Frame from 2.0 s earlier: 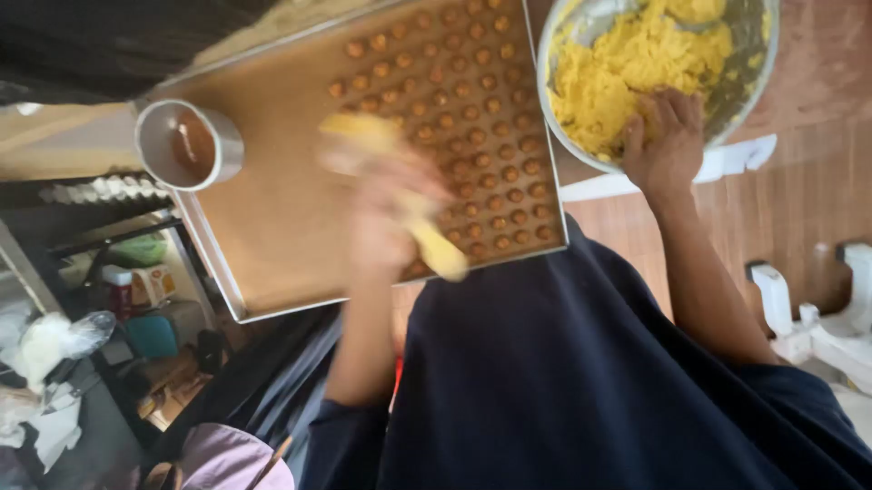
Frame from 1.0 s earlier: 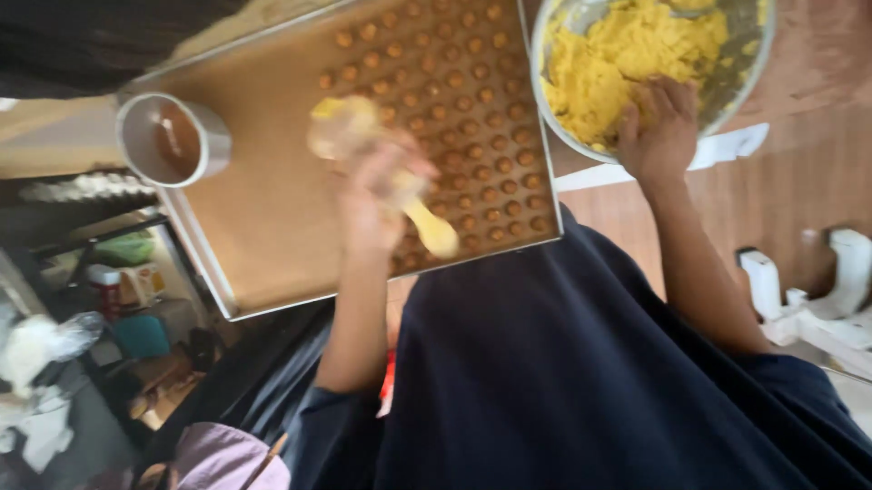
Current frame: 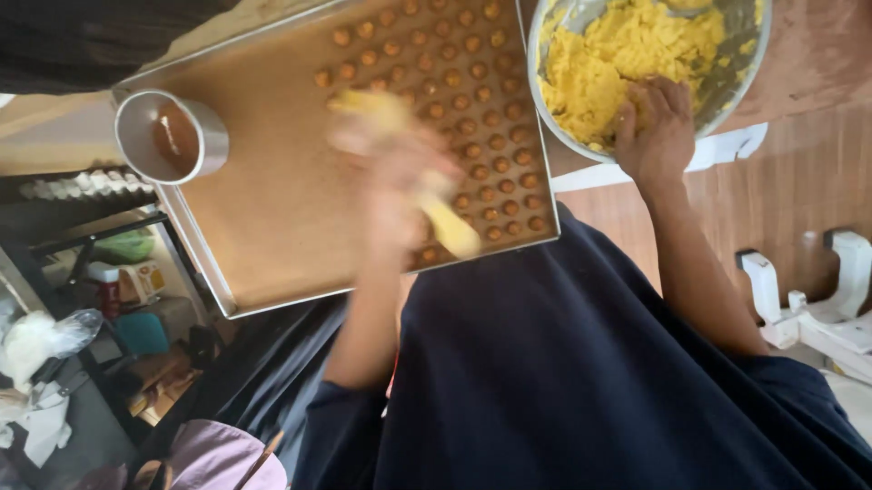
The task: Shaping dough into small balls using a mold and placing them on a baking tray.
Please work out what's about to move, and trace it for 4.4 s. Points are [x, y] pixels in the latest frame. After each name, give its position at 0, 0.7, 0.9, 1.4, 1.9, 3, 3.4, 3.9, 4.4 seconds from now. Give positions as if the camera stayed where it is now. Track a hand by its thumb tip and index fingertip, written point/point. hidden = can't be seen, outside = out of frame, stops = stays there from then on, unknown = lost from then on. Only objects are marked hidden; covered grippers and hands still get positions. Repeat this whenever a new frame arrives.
yellow three-cavity mold with translucent lid: [398, 161] [355, 158] [424, 181] [437, 172] [434, 169] [439, 187] [438, 190] [438, 187] [434, 184]
left hand: [432, 208]/[448, 178] [363, 139]/[380, 134] [429, 179]/[447, 153] [368, 141]/[446, 131] [378, 152]/[420, 125] [409, 165]/[423, 124] [397, 161]/[425, 125] [379, 153]/[439, 134] [379, 161]/[413, 131]
right hand: [629, 108]/[633, 96] [638, 106]/[641, 92] [636, 108]/[641, 94] [600, 120]/[603, 97] [444, 214]/[449, 134] [447, 204]/[444, 135] [462, 167]/[451, 131] [476, 142]/[469, 115] [432, 167]/[453, 154]

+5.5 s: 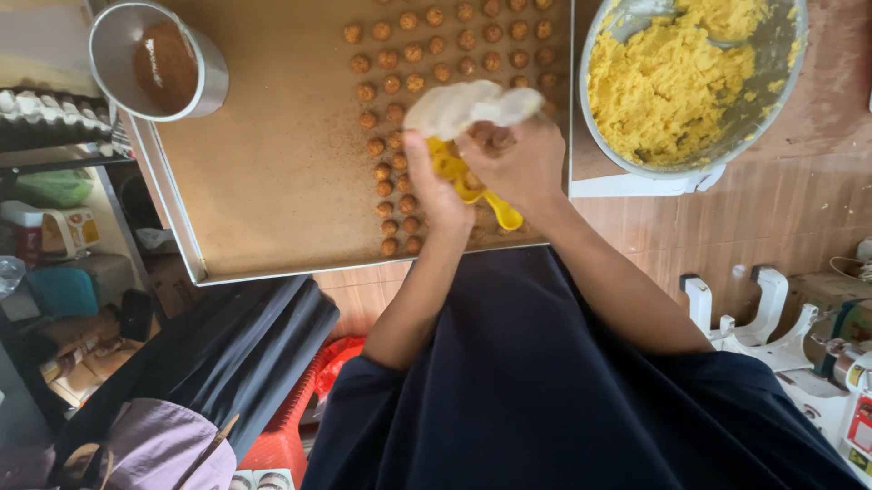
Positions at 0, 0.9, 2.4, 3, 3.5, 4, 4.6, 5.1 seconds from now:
yellow three-cavity mold with translucent lid: [461, 161] [307, 219] [288, 242] [308, 214] [329, 221] [338, 236] [394, 216] [403, 221]
small brown-coated dough ball: [481, 135] hidden outside hidden hidden hidden hidden hidden
small brown-coated dough ball: hidden [304, 211] [285, 234] [306, 205] [327, 212] [339, 228] [395, 209] [404, 216]
small brown-coated dough ball: [473, 180] [330, 225] [311, 244] [331, 222] [353, 231] [362, 249] [375, 247] [387, 246]
left hand: [406, 140]/[432, 104] [245, 236]/[278, 191] [230, 266]/[260, 218] [244, 230]/[274, 185] [265, 234]/[296, 192] [273, 244]/[314, 202] [337, 218]/[366, 180] [348, 218]/[379, 180]
right hand: [462, 139]/[482, 124] [413, 130]/[391, 85] [327, 10]/outside [403, 36]/[394, 27] [439, 131]/[425, 109] [437, 157]/[428, 143] [387, 242]/[400, 203] [402, 226]/[423, 211]

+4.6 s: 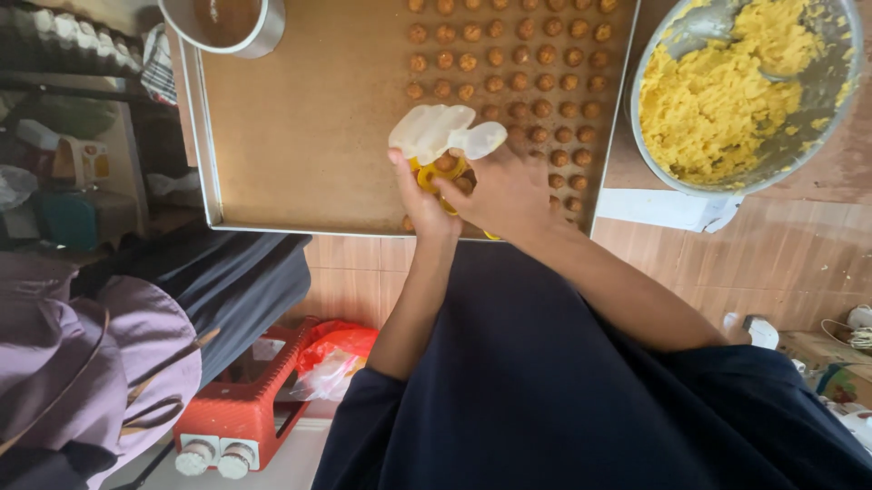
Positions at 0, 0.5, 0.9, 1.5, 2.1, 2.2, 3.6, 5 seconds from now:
yellow three-cavity mold with translucent lid: [443, 169] [452, 174] [424, 178] [319, 216] [272, 255] [271, 257] [276, 244] [325, 192]
small brown-coated dough ball: [446, 162] [456, 168] [468, 147] [427, 156] [366, 213] hidden hidden hidden
small brown-coated dough ball: [419, 195] [432, 195] [442, 195] [343, 222] [299, 256] [298, 257] [303, 245] [349, 202]
left hand: [389, 158]/[422, 129] [402, 158]/[436, 130] [363, 168]/[404, 130] [253, 234]/[283, 184] [213, 285]/[233, 236] [213, 288]/[233, 238] [217, 271]/[239, 223] [259, 199]/[296, 158]
right hand: [439, 185]/[459, 150] [453, 176]/[474, 167] [486, 155]/[469, 129] [438, 163]/[424, 130] [367, 227]/[350, 202] [364, 232]/[344, 209] [383, 228]/[351, 209] [729, 58]/[739, 49]

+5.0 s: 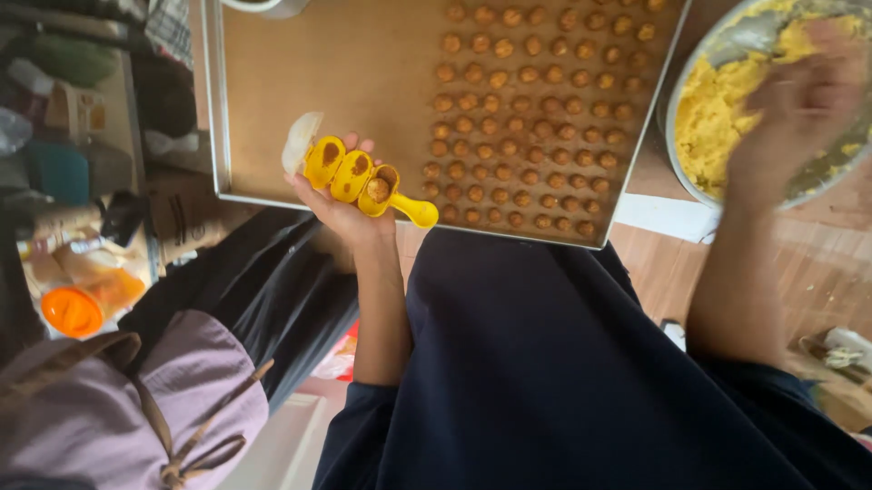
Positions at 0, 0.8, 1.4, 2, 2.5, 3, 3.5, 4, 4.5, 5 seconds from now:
yellow three-cavity mold with translucent lid: [354, 178] [435, 154] [442, 156] [461, 162] [466, 163] [471, 162] stops
small brown-coated dough ball: [377, 191] [454, 173] [460, 176] [478, 176] [492, 177] [490, 178] [527, 164] [501, 175] stops
left hand: [286, 181]/[327, 141] [370, 141]/[418, 111] [379, 140]/[428, 111] [403, 143]/[430, 108] [409, 144]/[444, 111] [415, 144]/[451, 112] [414, 141]/[445, 108] [429, 139]/[447, 106] [421, 144]/[448, 114] [426, 144]/[453, 114]
right hand: [782, 75]/[794, 66] [828, 121]/[804, 124] [781, 125]/[812, 109] [668, 133]/[683, 118] [490, 196]/[509, 170] [484, 193]/[503, 160] [528, 177]/[527, 154] [487, 189]/[505, 160] [481, 194]/[499, 168] [482, 194]/[505, 156]

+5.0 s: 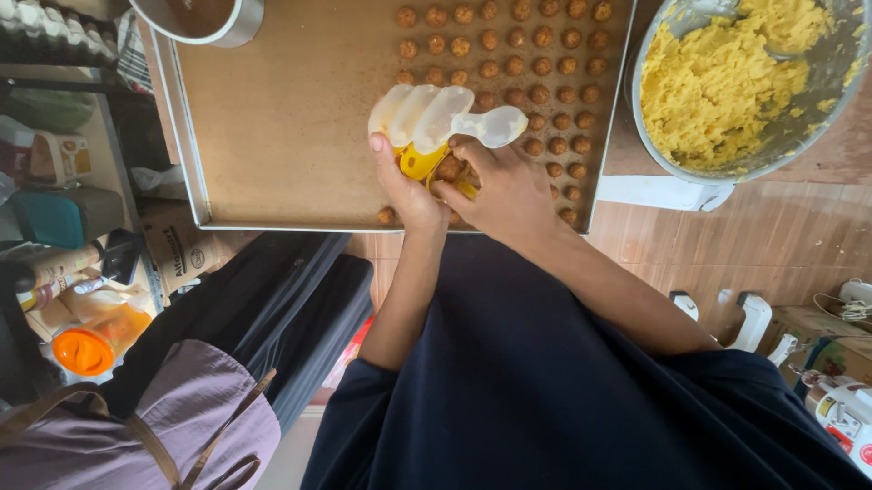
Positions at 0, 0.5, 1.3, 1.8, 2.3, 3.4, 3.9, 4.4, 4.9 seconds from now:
yellow three-cavity mold with translucent lid: [428, 157] [427, 158] [429, 156] [426, 156] [423, 159] [366, 166] [315, 196] [258, 243] [239, 269]
small brown-coated dough ball: [448, 167] [454, 167] [474, 162] [479, 159] [500, 157] [497, 123] [457, 124] [386, 152] [376, 172]
left hand: [373, 143]/[400, 106] [371, 143]/[396, 106] [368, 141]/[401, 105] [365, 142]/[400, 104] [362, 144]/[400, 108] [299, 166]/[319, 114] [249, 210]/[263, 161] [196, 278]/[206, 226] [181, 307]/[186, 253]
right hand: [439, 187]/[456, 145] [450, 183]/[460, 161] [487, 169]/[472, 149] [486, 168]/[474, 143] [506, 138]/[495, 138] [516, 115]/[493, 98] [445, 124]/[431, 111] [356, 167]/[349, 158] [356, 198]/[330, 197]

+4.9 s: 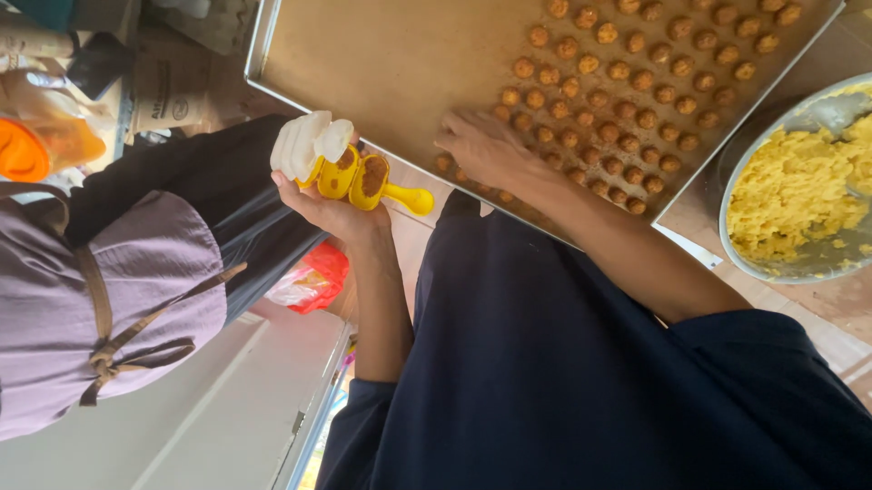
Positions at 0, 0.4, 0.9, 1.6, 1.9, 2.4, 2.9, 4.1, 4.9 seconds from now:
yellow three-cavity mold with translucent lid: [342, 171] [344, 172] [349, 175] [356, 173] [369, 166] [503, 144] [643, 177] [637, 133] [643, 155]
small brown-coated dough ball: [471, 138] [453, 147] [458, 144] [457, 147] [457, 147] [457, 147] [457, 147] hidden hidden
left hand: [273, 180]/[297, 128] [275, 179]/[300, 129] [283, 180]/[312, 130] [290, 175]/[316, 129] [303, 167]/[329, 124] [447, 112]/[508, 99] [626, 123]/[674, 130] [635, 81]/[668, 93] [637, 105]/[674, 114]
right hand: [462, 157]/[437, 143] [463, 160]/[447, 146] [472, 150]/[451, 142] [474, 145]/[462, 131] [488, 153]/[466, 150] [634, 158]/[638, 137] outside outside outside

